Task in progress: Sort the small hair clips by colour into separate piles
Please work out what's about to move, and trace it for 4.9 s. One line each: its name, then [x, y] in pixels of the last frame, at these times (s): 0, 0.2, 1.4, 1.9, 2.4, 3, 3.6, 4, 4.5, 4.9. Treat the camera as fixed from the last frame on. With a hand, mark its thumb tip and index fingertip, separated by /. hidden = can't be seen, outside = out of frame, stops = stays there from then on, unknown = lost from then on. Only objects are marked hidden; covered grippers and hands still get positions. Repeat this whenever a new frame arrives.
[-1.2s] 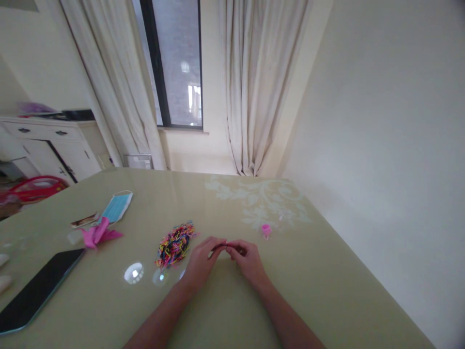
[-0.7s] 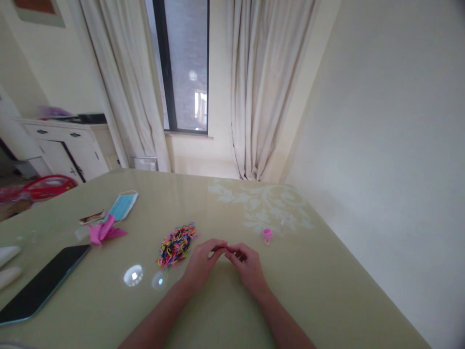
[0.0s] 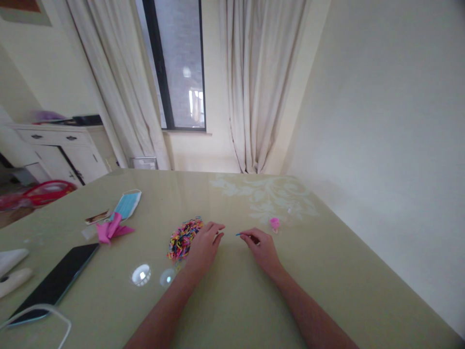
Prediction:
small blue hair clip: [238, 235] [243, 231] [241, 236] [239, 236] [239, 235] [247, 242] [241, 231] [244, 234] stops
small yellow hair clip: hidden hidden hidden hidden hidden hidden hidden hidden [225, 230] [235, 235]
left hand: [221, 233]/[225, 230] [200, 240]/[202, 237] [208, 223]/[207, 224] [207, 228]/[209, 230] [224, 233]/[227, 229] [220, 232]/[223, 231] [204, 240]/[206, 243] [203, 235]/[204, 239] [223, 227]/[223, 228] [232, 233]/[233, 236]
right hand: [242, 234]/[239, 236] [246, 230]/[244, 232] [243, 235]/[241, 237] [242, 234]/[239, 237] [241, 237]/[240, 236] [252, 243]/[251, 241] [245, 230]/[242, 231] [248, 231]/[245, 234] [242, 228]/[236, 231] [240, 236]/[235, 236]

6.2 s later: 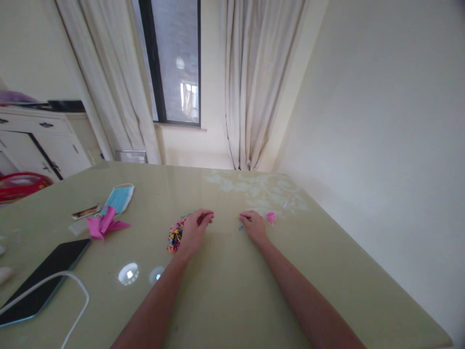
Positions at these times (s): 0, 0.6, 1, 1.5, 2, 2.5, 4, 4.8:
small pink hair clip: [212, 217] [234, 229] [245, 227] [255, 226] [243, 237] stops
small pink hair clip: hidden hidden hidden hidden hidden [217, 215] [239, 228] [249, 224]
left hand: [213, 215]/[215, 215] [233, 229]/[232, 229] [223, 226]/[225, 226] [201, 225]/[202, 225] [207, 213]/[204, 212] [216, 214]/[212, 213] [228, 230]/[229, 230] [204, 223]/[207, 223]
right hand: [242, 216]/[239, 217] [235, 230]/[234, 230] [246, 223]/[244, 226] [257, 223]/[257, 224] [242, 235]/[243, 237] [243, 239]/[241, 242] [242, 228]/[242, 231] [250, 222]/[247, 226]

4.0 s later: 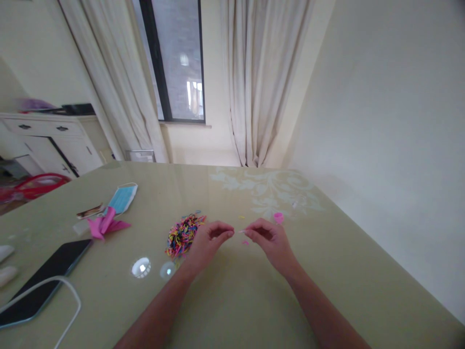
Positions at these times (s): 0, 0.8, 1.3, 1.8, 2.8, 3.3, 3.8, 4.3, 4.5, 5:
small pink hair clip: [241, 232] [253, 227] [246, 242] stops
small black hair clip: hidden hidden hidden [235, 226] [248, 226] [248, 228] [246, 228] [247, 226] [246, 225] [243, 231]
left hand: [231, 232]/[232, 232] [206, 223]/[209, 224] [209, 215]/[213, 215] [230, 226]/[231, 226] [244, 248]/[252, 244] [243, 247]/[250, 247] [243, 251]/[246, 251] [243, 250]/[246, 249] [242, 247]/[246, 247] [239, 233]/[242, 233]
right hand: [245, 231]/[245, 234] [254, 224]/[251, 228] [247, 242]/[245, 244] [243, 237]/[244, 229] [252, 226]/[250, 226] [252, 232]/[249, 231] [250, 230]/[247, 231] [250, 227]/[248, 227] [249, 227]/[250, 226] [245, 235]/[245, 233]

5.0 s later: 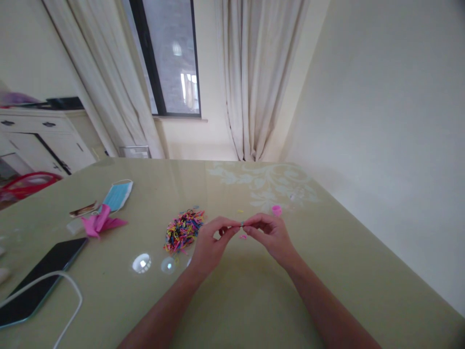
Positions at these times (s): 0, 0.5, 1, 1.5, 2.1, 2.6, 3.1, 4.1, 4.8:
small black hair clip: [241, 225] [241, 225] [241, 228] [243, 231] [259, 227] [262, 229] hidden hidden hidden
small pink hair clip: hidden hidden hidden hidden hidden hidden [226, 220] [253, 217] [244, 237]
left hand: [237, 227]/[241, 227] [237, 228]/[238, 225] [238, 228]/[239, 227] [241, 230]/[241, 229] [205, 221]/[206, 223] [205, 211]/[207, 213] [227, 217]/[226, 214] [201, 224]/[204, 221] [201, 222]/[203, 221]
right hand: [243, 228]/[244, 227] [244, 228]/[243, 226] [250, 221]/[250, 220] [244, 231]/[243, 233] [261, 227]/[261, 229] [266, 231]/[264, 233] [241, 227]/[239, 221] [257, 216]/[252, 222] [247, 240]/[249, 245]

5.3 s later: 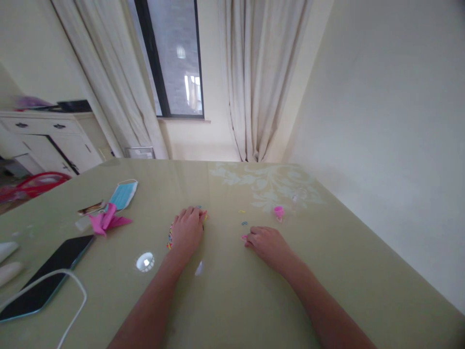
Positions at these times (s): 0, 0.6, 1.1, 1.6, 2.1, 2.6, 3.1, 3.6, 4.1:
small blue hair clip: hidden [237, 228] [240, 226] [264, 210] [245, 221] stops
small yellow hair clip: hidden hidden hidden hidden hidden [231, 220] [246, 222] [253, 217] [244, 209]
left hand: [203, 214]/[203, 218] [236, 223]/[236, 223] [237, 224]/[238, 224] [211, 223]/[213, 220] [206, 219]/[210, 219] [228, 219]/[229, 211] [224, 220]/[225, 216] [208, 218]/[209, 219] [209, 218]/[211, 220]
right hand: [248, 242]/[249, 244] [240, 231]/[237, 228] [244, 229]/[240, 228] [265, 210]/[263, 215] [247, 222]/[246, 223] [241, 224]/[241, 219] [248, 223]/[247, 224] [257, 221]/[258, 220] [243, 206]/[243, 208]

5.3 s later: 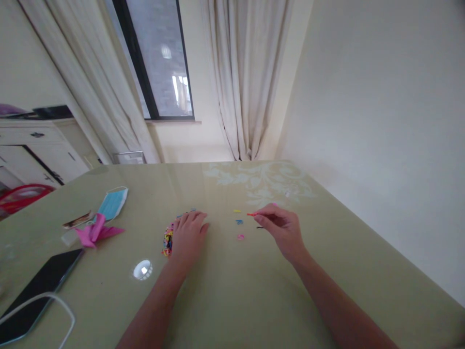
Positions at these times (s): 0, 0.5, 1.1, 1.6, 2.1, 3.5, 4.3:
small pink hair clip: hidden hidden [213, 211] [233, 227] [237, 231] [241, 237] [241, 237]
small blue hair clip: hidden hidden hidden hidden hidden [228, 221] [247, 218]
left hand: [207, 222]/[210, 218] [201, 220]/[202, 222] [213, 213]/[213, 212] [233, 226]/[234, 224] [233, 228]/[233, 223] [225, 223]/[224, 214] [207, 224]/[210, 220]
right hand: [255, 216]/[254, 216] [258, 210]/[256, 211] [262, 213]/[258, 215] [238, 230]/[236, 223] [239, 229]/[237, 231] [239, 235]/[239, 232] [253, 218]/[252, 219]

